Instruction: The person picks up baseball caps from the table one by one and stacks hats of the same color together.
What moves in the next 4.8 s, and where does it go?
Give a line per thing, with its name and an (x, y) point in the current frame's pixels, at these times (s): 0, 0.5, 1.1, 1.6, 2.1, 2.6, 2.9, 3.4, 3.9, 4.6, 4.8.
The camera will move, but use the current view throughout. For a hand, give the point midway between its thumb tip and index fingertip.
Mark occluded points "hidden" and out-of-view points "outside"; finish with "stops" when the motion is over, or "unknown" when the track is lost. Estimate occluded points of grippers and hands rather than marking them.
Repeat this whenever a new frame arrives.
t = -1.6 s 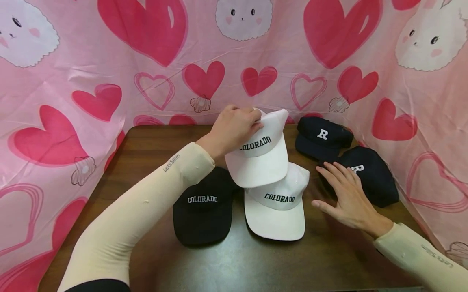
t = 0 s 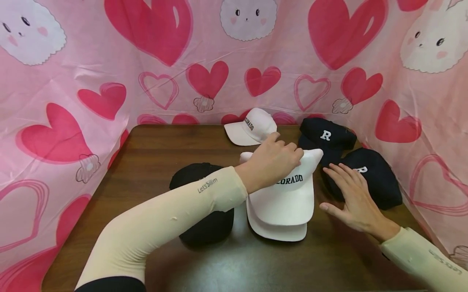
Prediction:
white Colorado cap: (282, 185) (282, 199) (280, 203) stops
left hand: (299, 161) (298, 176) (295, 183) (292, 181) (291, 182) (296, 182) (292, 177) (272, 170) (248, 167) (230, 166) (224, 167)
right hand: (325, 190) (325, 189) (323, 190) (322, 189) (322, 188) (322, 188) (320, 186) (317, 184) (314, 178) (314, 170) (312, 165)

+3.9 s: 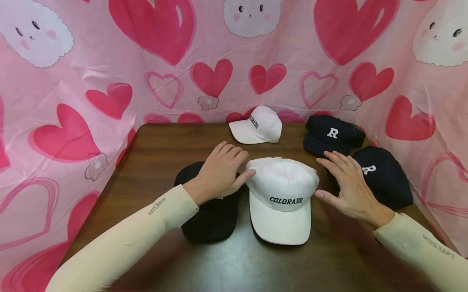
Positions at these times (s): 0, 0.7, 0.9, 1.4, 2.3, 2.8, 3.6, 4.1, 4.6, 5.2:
left hand: (250, 166) (232, 165) (227, 166) (225, 172) (226, 177) unknown
right hand: (319, 177) (319, 169) (316, 164) (311, 150) (294, 129) (283, 119) (276, 119) (273, 121) (272, 129) (276, 131)

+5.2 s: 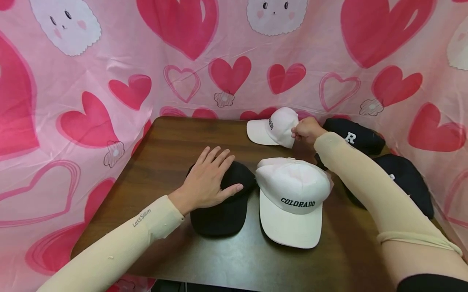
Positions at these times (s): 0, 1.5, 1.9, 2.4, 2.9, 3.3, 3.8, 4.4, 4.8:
white Colorado cap: (275, 128) (304, 121) (311, 120) (313, 121) (315, 126) (315, 143) (312, 169) (304, 194) (303, 203)
right hand: (292, 132) (321, 100) (332, 96) (344, 94) (350, 95) (347, 110) (341, 135) (330, 160) (324, 170)

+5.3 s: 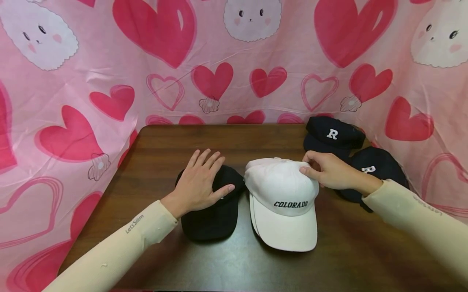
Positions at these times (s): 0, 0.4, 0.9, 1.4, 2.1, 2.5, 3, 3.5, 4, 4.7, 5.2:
navy cap with letter R: (373, 170) (373, 170) (373, 170) (373, 170) (373, 170) (373, 170) (373, 170) (373, 170) (373, 170) (366, 176) (364, 178)
right hand: (303, 172) (289, 173) (275, 186) (272, 181) (273, 178) (275, 176) (289, 169) (314, 159) (361, 146) (397, 159) (396, 168)

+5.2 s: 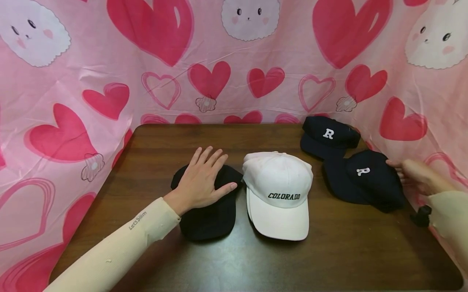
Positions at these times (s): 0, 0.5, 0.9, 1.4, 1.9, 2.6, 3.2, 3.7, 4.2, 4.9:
navy cap with letter R: (363, 178) (363, 175) (364, 173) (358, 179) (355, 194) (352, 198) stops

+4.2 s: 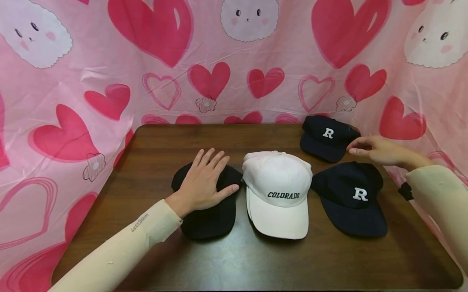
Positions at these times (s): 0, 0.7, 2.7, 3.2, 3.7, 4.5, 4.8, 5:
navy cap with letter R: (328, 137) (328, 137) (323, 142) (317, 143) (312, 145) (322, 121) (330, 118) (334, 122)
left hand: (233, 173) (250, 175) (255, 179) unknown
right hand: (351, 151) (346, 146) (335, 132) (336, 133) (328, 132) (340, 98) (351, 92) (354, 94)

